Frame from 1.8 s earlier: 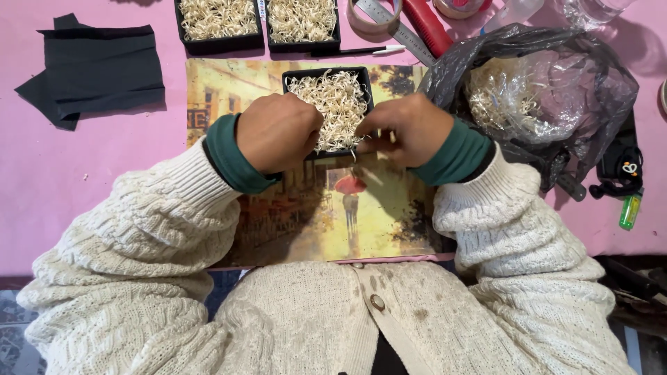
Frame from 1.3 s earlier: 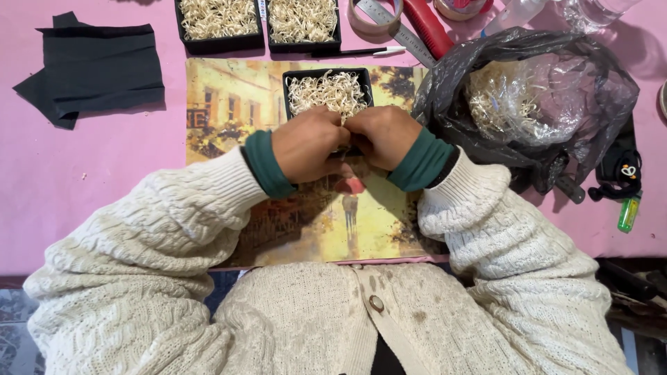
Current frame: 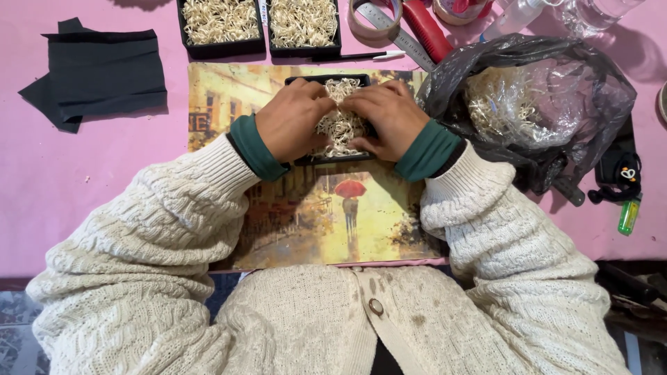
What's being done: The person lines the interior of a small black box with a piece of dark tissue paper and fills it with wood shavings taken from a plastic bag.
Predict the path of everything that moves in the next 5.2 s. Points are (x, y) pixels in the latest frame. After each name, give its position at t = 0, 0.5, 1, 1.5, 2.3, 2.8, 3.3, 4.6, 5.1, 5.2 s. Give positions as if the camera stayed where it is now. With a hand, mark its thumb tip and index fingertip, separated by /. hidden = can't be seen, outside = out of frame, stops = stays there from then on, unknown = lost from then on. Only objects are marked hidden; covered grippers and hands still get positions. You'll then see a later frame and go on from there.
left hand: (329, 141)/(333, 108) (311, 130)/(317, 114) (312, 132)/(314, 119) (318, 113)/(325, 99) (318, 110)/(338, 87) (327, 121)/(318, 107) (315, 98)/(312, 88) (352, 139)/(339, 88) (345, 141)/(344, 101) (348, 139)/(345, 98)
right hand: (349, 144)/(347, 110) (350, 123)/(334, 113) (350, 124)/(350, 112) (357, 129)/(335, 100) (353, 140)/(359, 134) (349, 138)/(350, 121) (350, 132)/(334, 106) (348, 123)/(343, 92) (347, 118)/(342, 97) (353, 110)/(346, 91)

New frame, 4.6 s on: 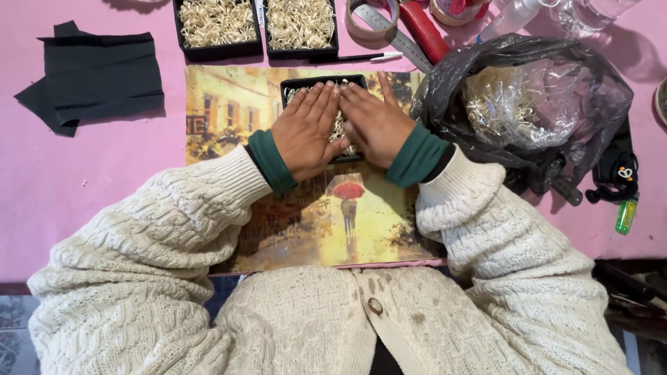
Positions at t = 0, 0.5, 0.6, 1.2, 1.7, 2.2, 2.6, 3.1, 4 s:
left hand: (350, 142)/(337, 91) (343, 144)/(341, 104) (346, 142)/(343, 101) (305, 116)/(307, 120) (303, 136)/(302, 110) (318, 122)/(319, 124) (312, 124)/(318, 108) (311, 131)/(313, 125) (290, 122)/(295, 128)
right hand: (346, 126)/(340, 96) (345, 122)/(340, 100) (351, 113)/(343, 94) (337, 138)/(328, 130) (329, 142)/(323, 112) (334, 122)/(332, 119) (333, 124)/(328, 109) (337, 121)/(337, 123) (345, 121)/(320, 104)

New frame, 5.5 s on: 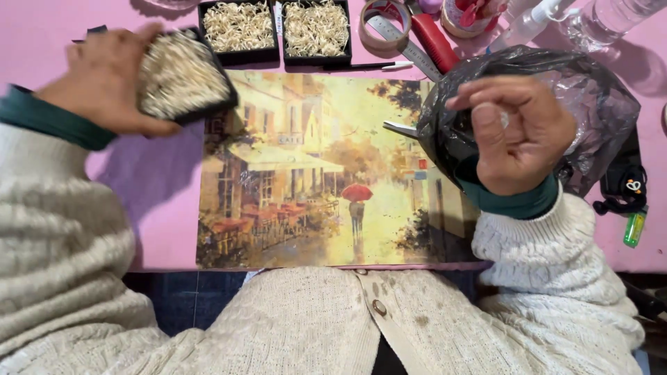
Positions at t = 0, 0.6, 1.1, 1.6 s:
black box filled with wood shavings: (183, 77) (164, 47) (151, 45) (151, 45)
left hand: (174, 136)/(157, 24) (146, 103)/(149, 0) (338, 232)/(352, 213) (384, 64)/(378, 4)
right hand: (479, 105)/(482, 101) (502, 156)/(505, 148) (416, 197)/(409, 188) (403, 101)/(399, 54)

